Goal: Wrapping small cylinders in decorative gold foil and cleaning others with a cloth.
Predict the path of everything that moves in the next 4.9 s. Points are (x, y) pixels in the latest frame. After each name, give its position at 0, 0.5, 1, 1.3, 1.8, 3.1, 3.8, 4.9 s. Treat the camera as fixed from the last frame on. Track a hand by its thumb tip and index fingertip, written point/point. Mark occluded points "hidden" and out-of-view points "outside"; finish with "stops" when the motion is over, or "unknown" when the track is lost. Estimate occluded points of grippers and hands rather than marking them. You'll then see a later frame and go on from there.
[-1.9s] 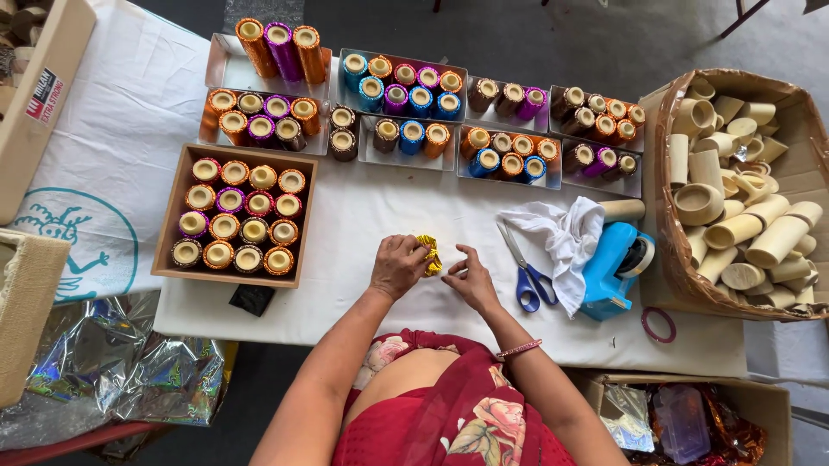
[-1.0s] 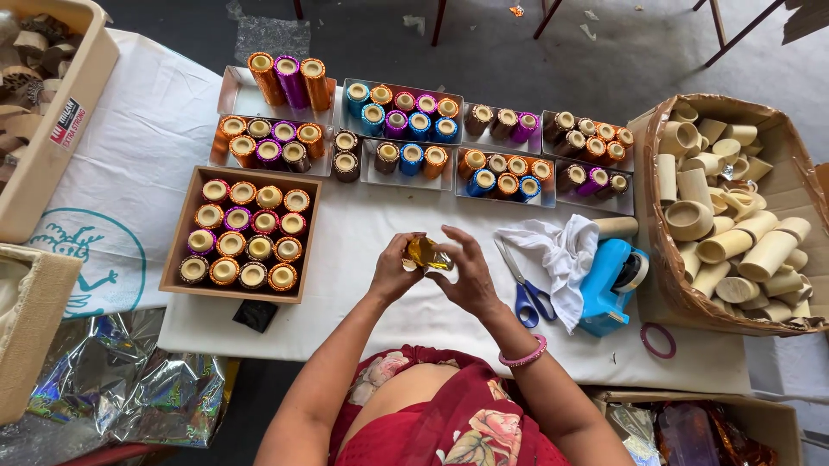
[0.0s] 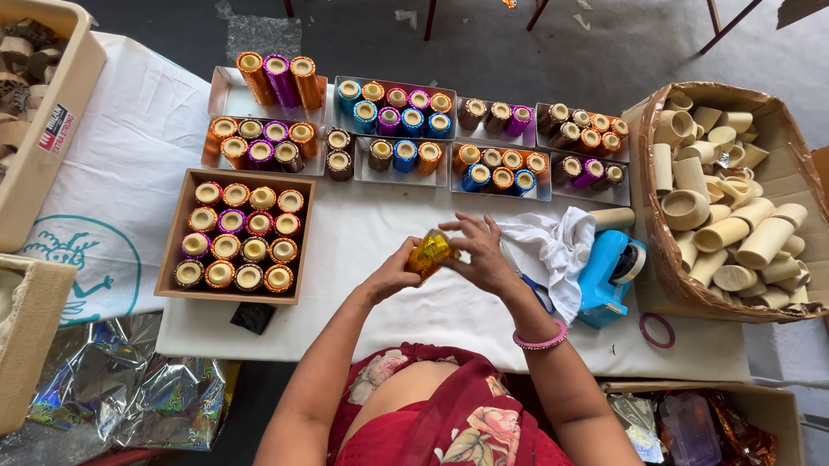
left hand: (419, 282)/(427, 247) (427, 255)/(427, 240) (437, 264)/(429, 246) (431, 273)/(433, 241) (438, 275)/(428, 246) (439, 267)/(435, 242) (431, 255)/(439, 252) (423, 284)/(427, 269)
right hand: (439, 267)/(446, 256) (440, 258)/(436, 242) (432, 265)/(441, 250) (431, 269)/(434, 262) (435, 270)/(443, 261) (443, 267)/(455, 254) (438, 273)/(447, 267) (436, 286)/(433, 284)

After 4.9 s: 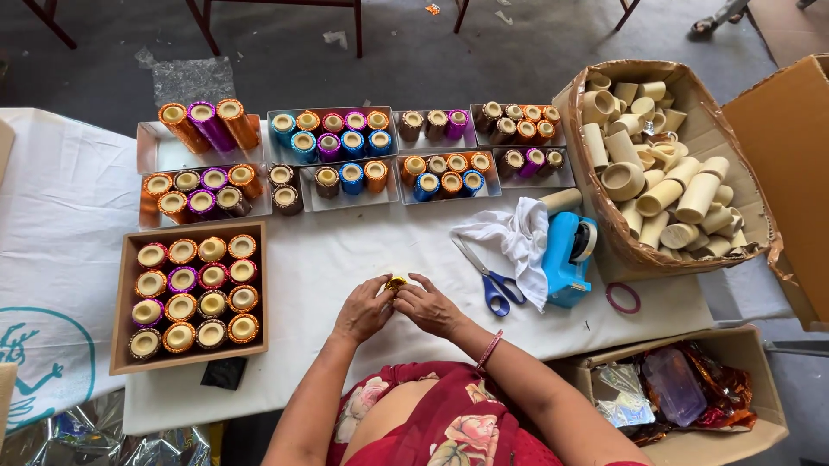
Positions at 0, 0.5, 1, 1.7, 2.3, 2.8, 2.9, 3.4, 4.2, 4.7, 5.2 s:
right hand: (403, 306)/(400, 304) (406, 299)/(401, 284) (403, 301)/(394, 275) (396, 273)/(394, 266) (394, 275)/(398, 271) (394, 278)/(403, 274) (395, 276)/(403, 276) (520, 214)/(520, 211) (589, 175)/(615, 146) (618, 150)/(646, 142) (588, 162)/(593, 153)

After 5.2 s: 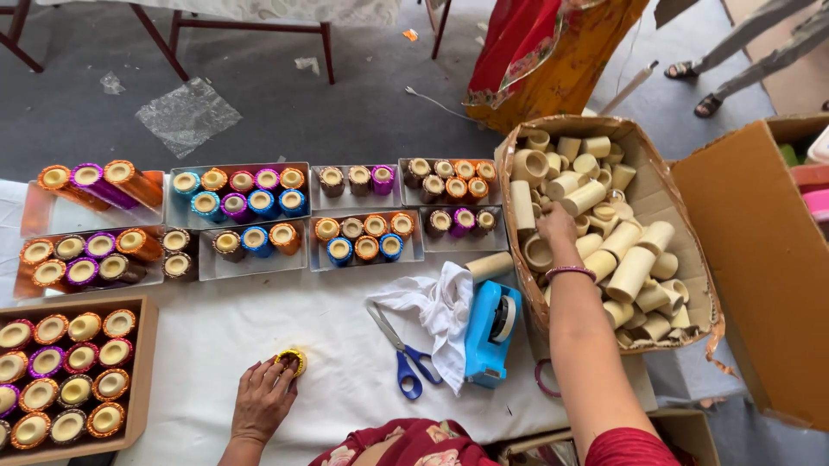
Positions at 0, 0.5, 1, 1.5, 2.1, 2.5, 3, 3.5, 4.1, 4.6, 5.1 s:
gold foil-wrapped cylinder: (291, 362) (294, 361) (286, 358) (289, 363) (290, 364) (292, 363) (298, 362) (300, 361) (299, 358) (246, 323) (191, 279)
small round bamboo cap: hidden (463, 240) (303, 350) (287, 362) (291, 360) (294, 359) (297, 358) (298, 358) (297, 354) (247, 320) (190, 275)
left hand: (294, 384)/(293, 363) (296, 384)/(297, 360) (290, 378)/(273, 347) (282, 362)/(284, 343) (287, 359)/(289, 353) (287, 359)/(288, 350) (288, 360)/(291, 349) (288, 360)/(292, 349) (291, 358)/(294, 347) (245, 330)/(246, 309) (180, 289)/(179, 256)
right hand: (539, 217)/(545, 207) (471, 248)/(469, 233) (298, 367)/(301, 341) (288, 372)/(281, 358) (284, 372)/(285, 360) (287, 371)/(288, 356) (305, 357)/(309, 349) (304, 357)/(309, 350) (305, 355)/(308, 347) (305, 368)/(313, 350) (310, 388)/(310, 355)

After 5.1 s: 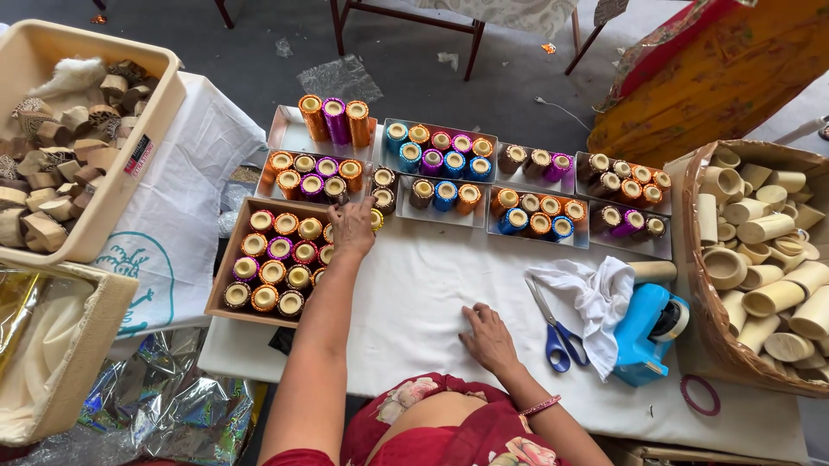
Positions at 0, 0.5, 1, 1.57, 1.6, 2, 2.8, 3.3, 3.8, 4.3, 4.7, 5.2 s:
left hand: (364, 228)/(371, 200) (379, 273)/(353, 252) (348, 260)/(350, 250) (348, 250)/(343, 238) (347, 250)/(338, 237) (219, 295)/(209, 291) (242, 250)/(220, 259) (372, 234)/(361, 184) (374, 232)/(362, 212) (417, 252)/(407, 220) (425, 288)/(419, 260) (420, 301)/(413, 275)
right hand: (462, 337)/(466, 308) (463, 336)/(468, 307) (463, 337)/(467, 309) (464, 338)/(468, 310) (464, 338)/(468, 310) (462, 339)/(468, 310) (461, 338)/(466, 310) (462, 339)/(467, 312) (460, 338)/(465, 311) (489, 318)/(491, 304) (691, 270)/(693, 265) (736, 288)/(788, 279)

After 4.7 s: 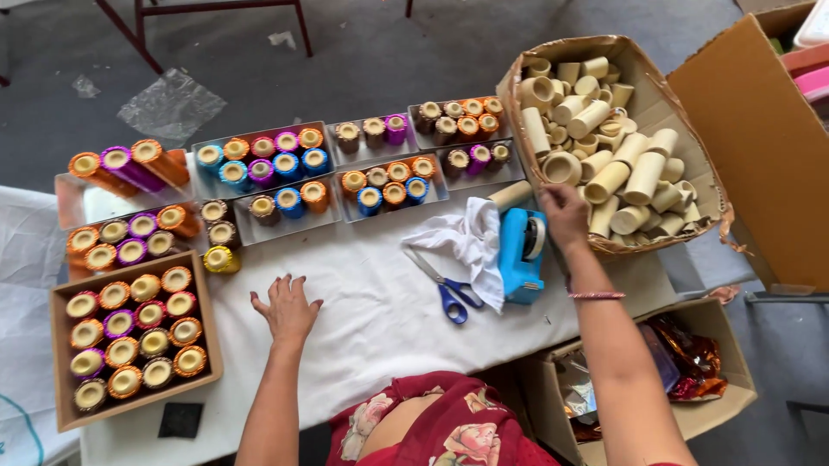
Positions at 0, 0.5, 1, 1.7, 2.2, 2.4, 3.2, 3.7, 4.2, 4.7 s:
plain bamboo cylinder: hidden hidden (655, 190) (348, 299) (351, 295) (357, 290) (393, 285) (398, 283) (373, 285) (391, 292)
white cleaning cloth: (466, 242) (466, 242) (466, 242) (465, 250) (335, 289) (368, 311) (407, 312) (407, 319) (370, 272) (407, 312)
left hand: (319, 303)/(302, 279) (321, 317)/(304, 295) (328, 312)/(314, 295) (326, 283)/(347, 290) (341, 281)/(353, 290) (344, 273)/(348, 281) (385, 277)/(380, 270) (388, 269)/(384, 268) (364, 271)/(376, 279) (394, 299)/(383, 283)
right hand: (543, 192)/(544, 186) (591, 189)/(628, 165) (640, 188)/(652, 182) (462, 269)/(462, 238) (358, 304)/(330, 301) (372, 292)/(357, 278) (410, 287)/(397, 270) (412, 287)/(398, 270) (390, 291)/(377, 282) (397, 289)/(387, 279)

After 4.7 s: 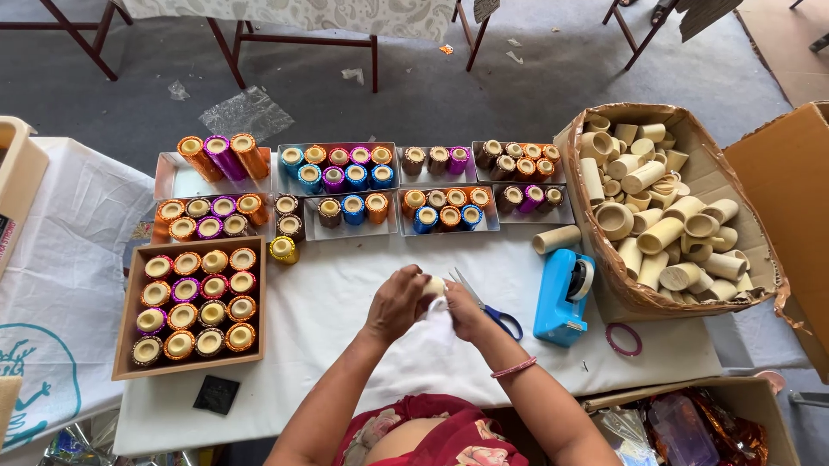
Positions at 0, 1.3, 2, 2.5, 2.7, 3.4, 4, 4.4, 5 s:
white cleaning cloth: (438, 317) (439, 295) (439, 308) (449, 277) (443, 293) (452, 301) (444, 307) (445, 298) (439, 318)
left hand: (433, 294)/(425, 277) (430, 285)/(426, 269) (423, 273)/(429, 272) (447, 298)/(441, 281) (446, 289)/(430, 271) (440, 292)/(416, 271) (440, 279)/(429, 269) (437, 280)/(428, 274) (446, 301)/(435, 276)
right hand: (431, 292)/(423, 282) (444, 274)/(433, 269) (438, 288)/(437, 278) (452, 275)/(450, 264) (455, 264)/(442, 266) (449, 272)/(443, 272) (447, 288)/(444, 269) stops

